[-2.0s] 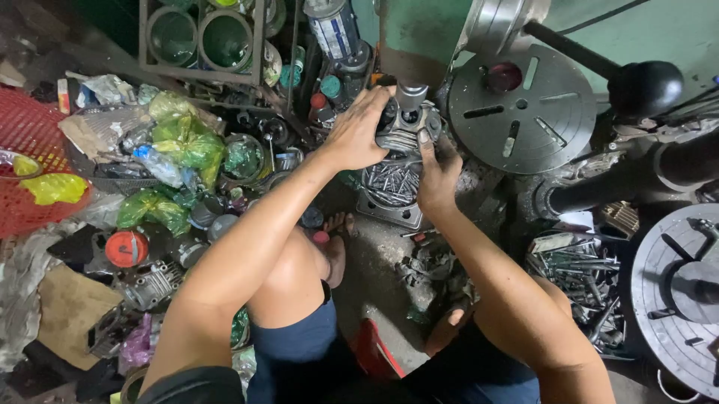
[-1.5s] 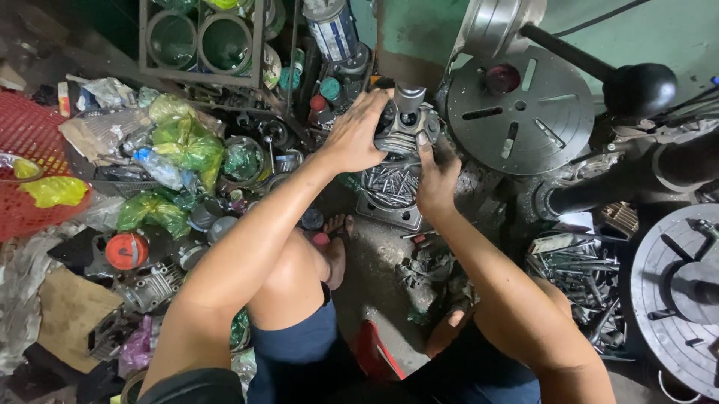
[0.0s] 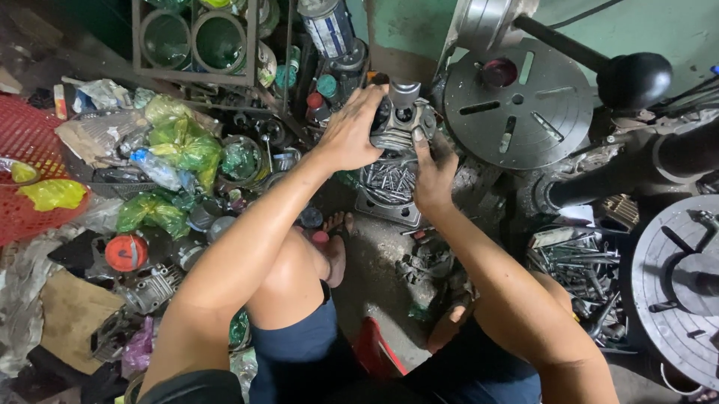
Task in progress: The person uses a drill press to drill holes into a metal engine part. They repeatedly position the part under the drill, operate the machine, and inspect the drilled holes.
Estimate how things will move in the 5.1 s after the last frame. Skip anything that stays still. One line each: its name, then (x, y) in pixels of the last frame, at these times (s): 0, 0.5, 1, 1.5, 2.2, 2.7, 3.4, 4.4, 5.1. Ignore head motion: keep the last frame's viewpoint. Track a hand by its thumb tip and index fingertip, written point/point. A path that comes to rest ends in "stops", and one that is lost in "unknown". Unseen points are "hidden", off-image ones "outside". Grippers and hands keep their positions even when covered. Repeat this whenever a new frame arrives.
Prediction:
finned metal engine cylinder head: (401, 126) (400, 125) (400, 126) (401, 127) (400, 126) (401, 126) (387, 140) (417, 204) (418, 206)
left hand: (375, 147)/(386, 92) (378, 145)/(387, 91) (382, 147)/(390, 92) (382, 147)/(389, 90) (377, 147)/(386, 91) (378, 147)/(386, 91) (370, 157)/(384, 106) (408, 248)/(417, 178) (409, 205)/(412, 179)
right hand: (410, 122)/(422, 118) (403, 123)/(416, 118) (405, 120)/(422, 120) (408, 124)/(419, 120) (408, 124)/(421, 120) (411, 127)/(412, 121) (401, 149)/(413, 149) (438, 194)/(427, 185) (448, 211)/(443, 199)

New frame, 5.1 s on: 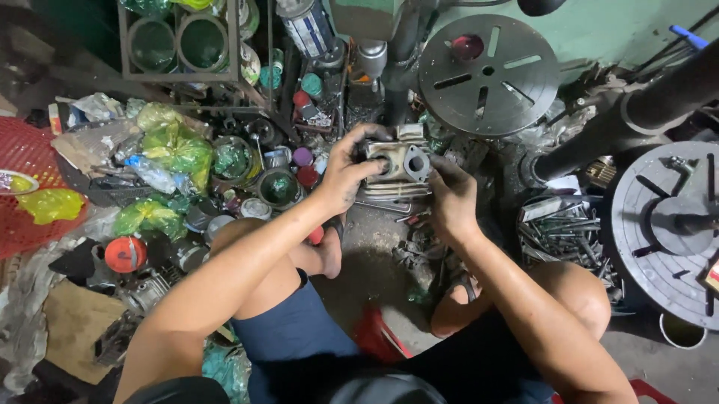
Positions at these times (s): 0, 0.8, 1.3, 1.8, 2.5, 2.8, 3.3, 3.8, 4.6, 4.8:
finned metal engine cylinder head: (395, 165) (396, 162) (391, 133) (383, 138) (387, 150) (380, 122) (382, 104) stops
left hand: (386, 162)/(386, 136) (390, 159)/(391, 130) (396, 159)/(374, 102) (390, 149)/(357, 101) (385, 173)/(361, 112) (380, 148)/(361, 106) (381, 133)/(357, 86) (378, 129)/(355, 81) (374, 126)/(354, 75) (373, 124)/(354, 74)
right hand: (425, 169)/(420, 159) (436, 153)/(420, 164) (402, 128)/(398, 131) (400, 136)/(399, 142) (400, 153)/(399, 161) (393, 124)/(391, 140) (408, 98)/(405, 126) (412, 103)/(417, 115) (397, 93)/(397, 113) (404, 100)/(413, 112)

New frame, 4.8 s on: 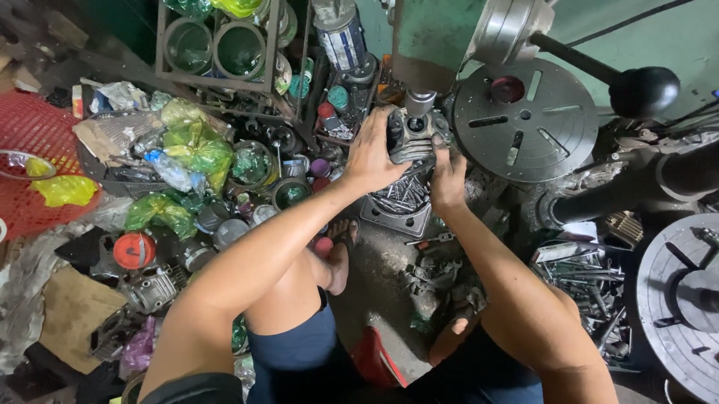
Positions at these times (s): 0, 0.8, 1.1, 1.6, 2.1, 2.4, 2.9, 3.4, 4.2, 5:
right hand: (441, 137)/(445, 147) (442, 137)/(433, 150) (441, 145)/(427, 156) (433, 136)/(429, 144) (429, 135)/(428, 144) (435, 137)/(438, 145) (434, 140)/(434, 152) (432, 136)/(437, 144) (434, 137)/(446, 146) (430, 132)/(433, 143)

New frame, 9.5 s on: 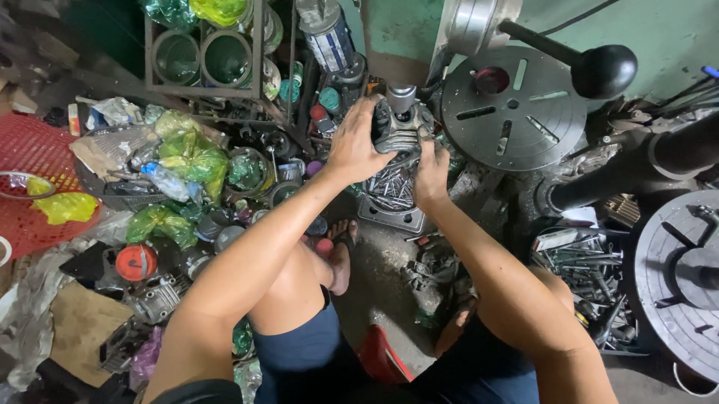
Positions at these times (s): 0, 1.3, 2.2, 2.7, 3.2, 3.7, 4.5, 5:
finned metal engine cylinder head: (400, 128) (400, 126) (400, 127) (400, 126) (400, 126) (399, 126) (401, 128) (390, 160)
left hand: (395, 150)/(380, 99) (393, 150)/(378, 97) (393, 150)/(379, 99) (391, 152)/(378, 97) (392, 154)/(380, 98) (392, 151)/(380, 97) (393, 154)/(381, 101) (384, 182)/(376, 136)
right hand: (419, 135)/(418, 146) (422, 134)/(417, 142) (416, 125)/(422, 136) (423, 134)/(416, 147) (420, 128)/(420, 139) (422, 132)/(424, 143) (423, 133)/(428, 144) (406, 165)/(408, 167)

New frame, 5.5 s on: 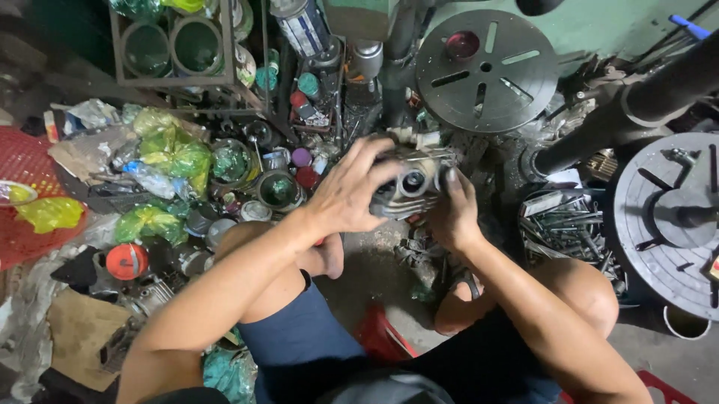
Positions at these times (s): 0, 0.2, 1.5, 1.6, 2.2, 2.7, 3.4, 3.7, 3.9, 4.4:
finned metal engine cylinder head: (411, 180) (419, 183) (422, 194) (421, 194) (398, 176) (389, 169) (381, 152) (377, 133) (375, 120) (369, 107)
left hand: (396, 206)/(406, 165) (400, 218)/(415, 189) (408, 229)/(406, 183) (407, 227)/(405, 182) (390, 202)/(376, 161) (372, 197)/(369, 158) (369, 175)/(364, 122) (364, 155)/(365, 101) (361, 146)/(364, 90) (357, 135)/(357, 75)
right hand: (445, 167)/(422, 169) (470, 180)/(443, 183) (439, 175)/(424, 174) (440, 173)/(424, 173) (442, 154)/(412, 153) (434, 138)/(397, 139) (410, 130)/(387, 129) (398, 113)/(398, 130) (402, 102)/(408, 124) (394, 86)/(415, 114)

